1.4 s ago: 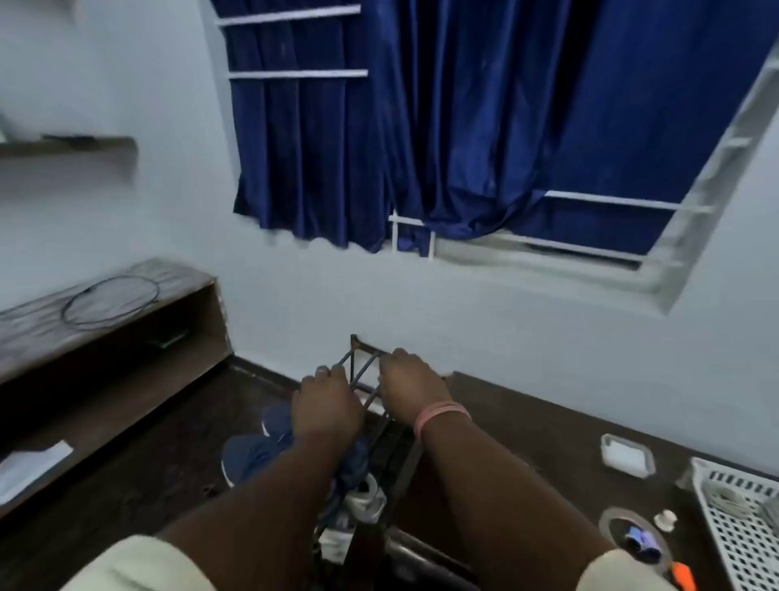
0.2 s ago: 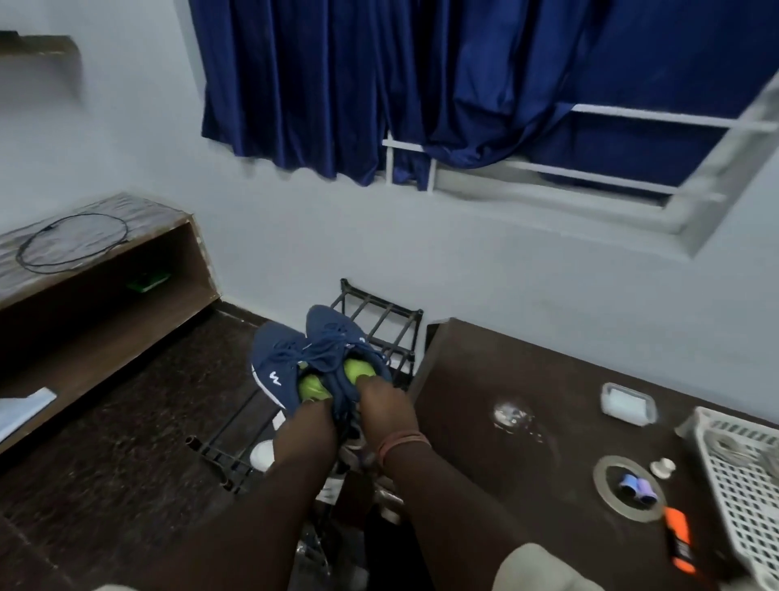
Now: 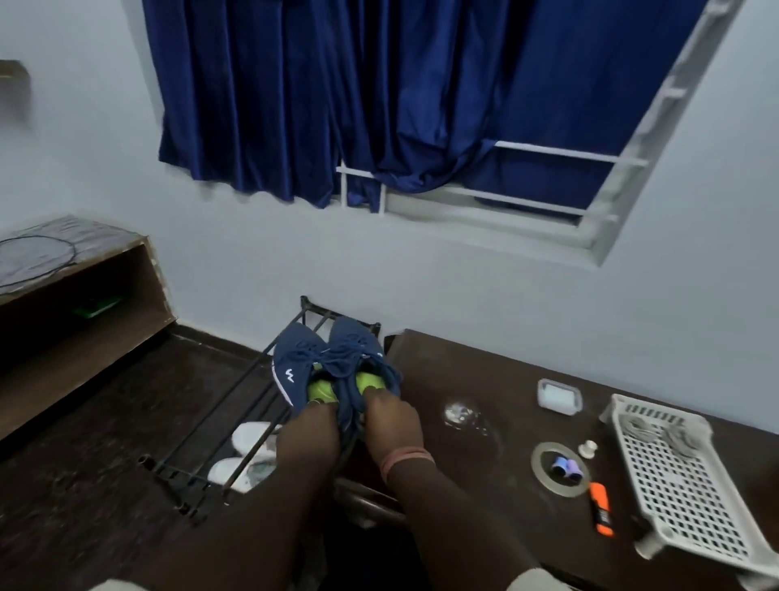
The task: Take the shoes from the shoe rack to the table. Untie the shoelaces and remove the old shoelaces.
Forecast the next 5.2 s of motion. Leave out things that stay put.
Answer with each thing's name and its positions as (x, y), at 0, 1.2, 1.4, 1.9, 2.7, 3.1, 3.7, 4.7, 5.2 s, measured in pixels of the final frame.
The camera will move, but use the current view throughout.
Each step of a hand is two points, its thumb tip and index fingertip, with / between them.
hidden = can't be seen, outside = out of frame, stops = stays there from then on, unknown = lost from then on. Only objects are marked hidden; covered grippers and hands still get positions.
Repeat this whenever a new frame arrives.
navy blue sneaker: (303, 372) (459, 401) (456, 403) (466, 402) stops
navy blue sneaker: (362, 368) (521, 428) (517, 438) (519, 455) (513, 460) (518, 460) (514, 467) (519, 460) (509, 463)
navy blue shoelace: (354, 355) (513, 410) (509, 419) (498, 423) (495, 375) (500, 424) (505, 426) (506, 376) (500, 425)
left hand: (343, 416)/(338, 411) (430, 438)/(428, 425) (427, 433)/(420, 424) (480, 420)/(482, 417) (472, 344)/(481, 331) (482, 393)/(489, 400) (491, 430)/(493, 426) (483, 367)/(484, 356) (473, 444)/(481, 427)
right hand: (368, 407)/(368, 400) (491, 470)/(495, 460) (494, 472)/(497, 466) (511, 446)/(515, 460) (513, 456)/(527, 449) (521, 440)/(535, 453) (508, 445)/(508, 446) (529, 445)/(543, 459) (526, 463)/(527, 445)

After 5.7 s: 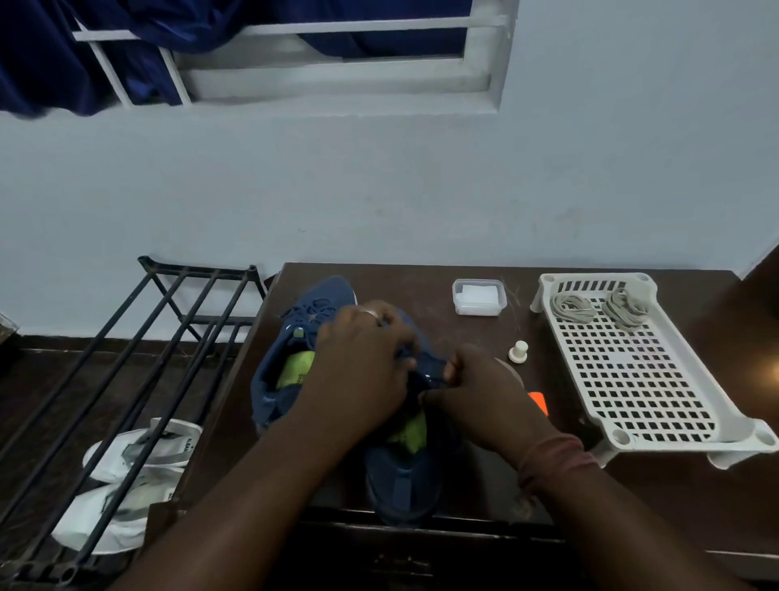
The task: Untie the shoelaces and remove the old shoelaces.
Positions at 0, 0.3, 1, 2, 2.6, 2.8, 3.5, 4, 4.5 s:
navy blue sneaker: (409, 424) (411, 433) (405, 415) (401, 413) (397, 410) (396, 415) (397, 416) stops
navy blue shoelace: (421, 362) (424, 371) (413, 344) (408, 270) (396, 360) (408, 367) (387, 353) (414, 344) (394, 364)
left hand: (415, 357)/(421, 337) (417, 382)/(410, 384) (397, 306)/(407, 320) (379, 293)/(404, 273) (376, 384)/(370, 368) (360, 387)/(353, 373) unknown
right hand: (423, 396)/(449, 383) (431, 394)/(441, 397) (437, 400)/(444, 397) (424, 398)/(441, 370) (416, 373)/(413, 359) (418, 385)/(432, 370) (400, 306)/(399, 344) (467, 255)/(463, 306) (409, 366)/(457, 393)

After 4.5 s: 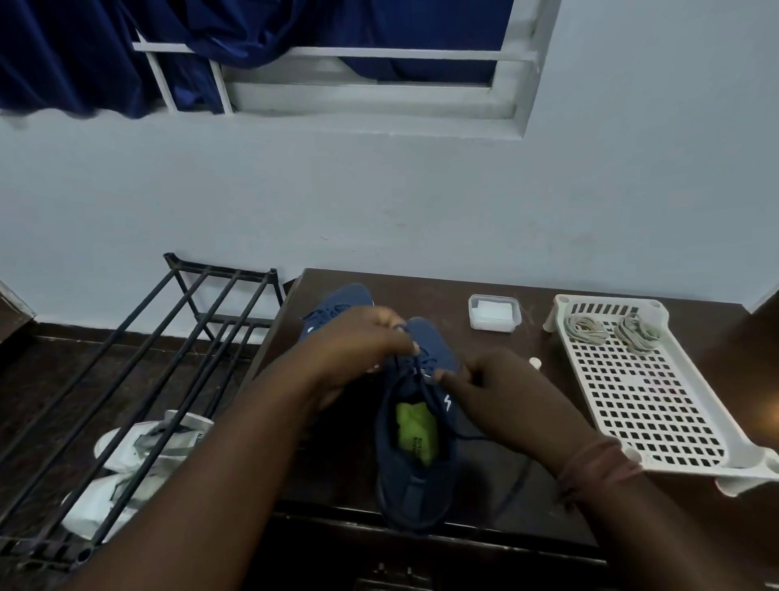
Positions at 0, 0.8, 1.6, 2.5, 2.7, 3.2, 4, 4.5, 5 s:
navy blue shoelace: (420, 368) (416, 364) (447, 338) (407, 363) (408, 358) (419, 367) (437, 385) (436, 381) (422, 308)
left hand: (419, 348)/(410, 346) (403, 367)/(392, 350) (367, 371)/(368, 376) (364, 361)/(363, 369) (382, 357)/(390, 355) (391, 343)/(390, 351) (429, 377)/(415, 379) (434, 389)/(422, 373) (391, 248)/(410, 264)
right hand: (433, 371)/(477, 401) (430, 396)/(428, 387) (508, 247)/(490, 310) (455, 395)/(471, 413) (446, 392)/(461, 405) (438, 396)/(452, 406) (443, 393)/(458, 401) stops

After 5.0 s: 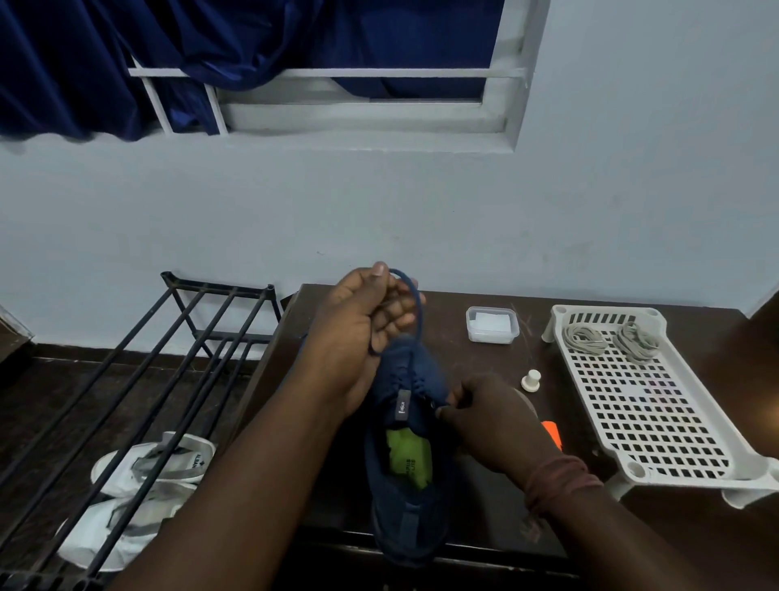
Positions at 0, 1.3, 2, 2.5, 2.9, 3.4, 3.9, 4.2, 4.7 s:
navy blue shoelace: (417, 327) (396, 368) (396, 372) (410, 376) (440, 370) (419, 387) (412, 378) (399, 376) (418, 366)
left hand: (385, 267)/(405, 282) (371, 387)/(373, 383) (369, 395)/(373, 395) (370, 396)/(365, 393) (370, 387)/(398, 381) (402, 376)/(395, 374) (391, 366)/(382, 377) (387, 345)/(378, 360) (401, 341)/(412, 348)
right hand: (442, 408)/(454, 414) (384, 415)/(391, 416) (371, 407)/(396, 429) (430, 309)/(447, 358) (486, 274)/(511, 346) (430, 383)/(439, 398) (438, 399)/(446, 403) (441, 403)/(452, 403) (443, 397)/(451, 400)

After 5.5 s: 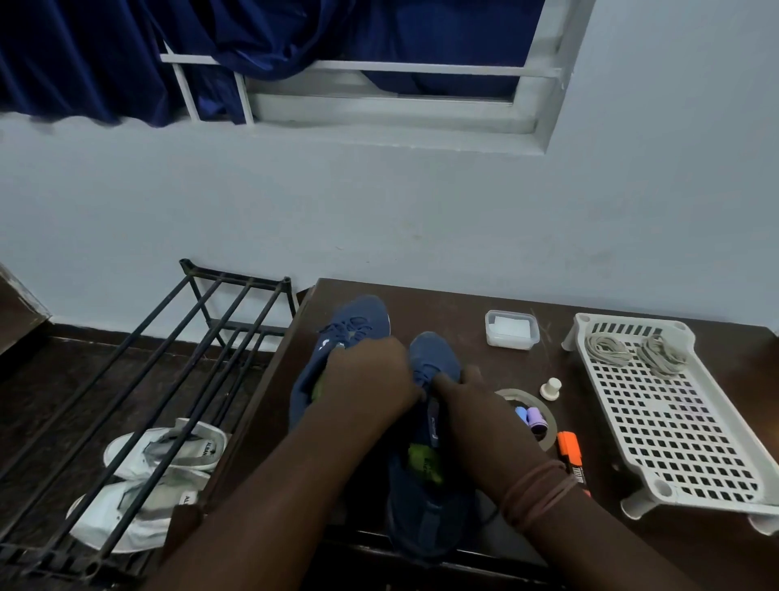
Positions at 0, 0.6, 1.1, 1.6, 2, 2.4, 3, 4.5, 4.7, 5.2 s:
navy blue shoelace: (427, 384) (427, 375) (427, 377) (450, 383) (480, 368) (479, 358) (435, 391) (456, 391) (456, 393) (425, 379)
left hand: (414, 375)/(395, 378) (382, 367)/(373, 372) (374, 382)/(367, 376) (377, 396)/(370, 389) (374, 395)/(369, 388) (375, 406)/(370, 391) (424, 384)/(415, 376) (443, 400)/(431, 391) (446, 395)/(439, 387) (395, 326)/(405, 332)
right hand: (440, 419)/(430, 378) (435, 349)/(445, 390) (430, 353)/(467, 392) (466, 320)/(467, 373) (542, 300)/(550, 339) (566, 271)/(562, 327) (423, 413)/(451, 409) (467, 409)/(471, 412) stops

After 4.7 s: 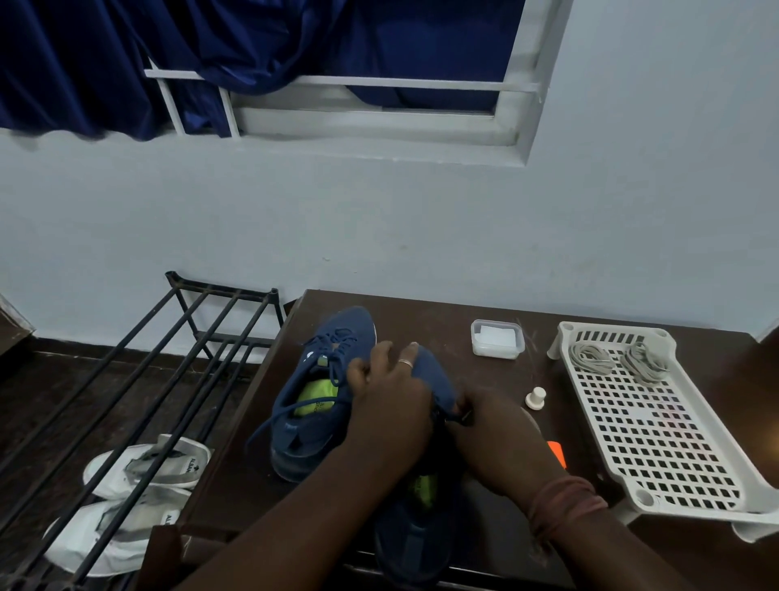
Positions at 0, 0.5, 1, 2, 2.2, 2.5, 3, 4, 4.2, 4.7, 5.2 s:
navy blue shoelace: (439, 405) (406, 392) (433, 394) (406, 386) (412, 390) (409, 390) (408, 389) (433, 366) (480, 373) (388, 392) (425, 399)
left hand: (429, 407)/(422, 399) (377, 339)/(385, 344) (415, 354)/(409, 375) (392, 375)/(364, 388) (394, 367)/(370, 391) (380, 369)/(374, 372) (390, 398)/(372, 398) (385, 401)/(367, 399) (387, 394)/(364, 402) (336, 405)/(294, 350) (408, 378)/(399, 361)
right hand: (450, 421)/(455, 427) (452, 417)/(453, 422) (451, 418)/(453, 422) (420, 394)/(443, 405) (442, 382)/(464, 403) (439, 384)/(459, 403) (408, 408)/(414, 408) (478, 320)/(466, 341) (512, 304)/(511, 332) (433, 414)/(442, 406) (444, 435)/(440, 426)

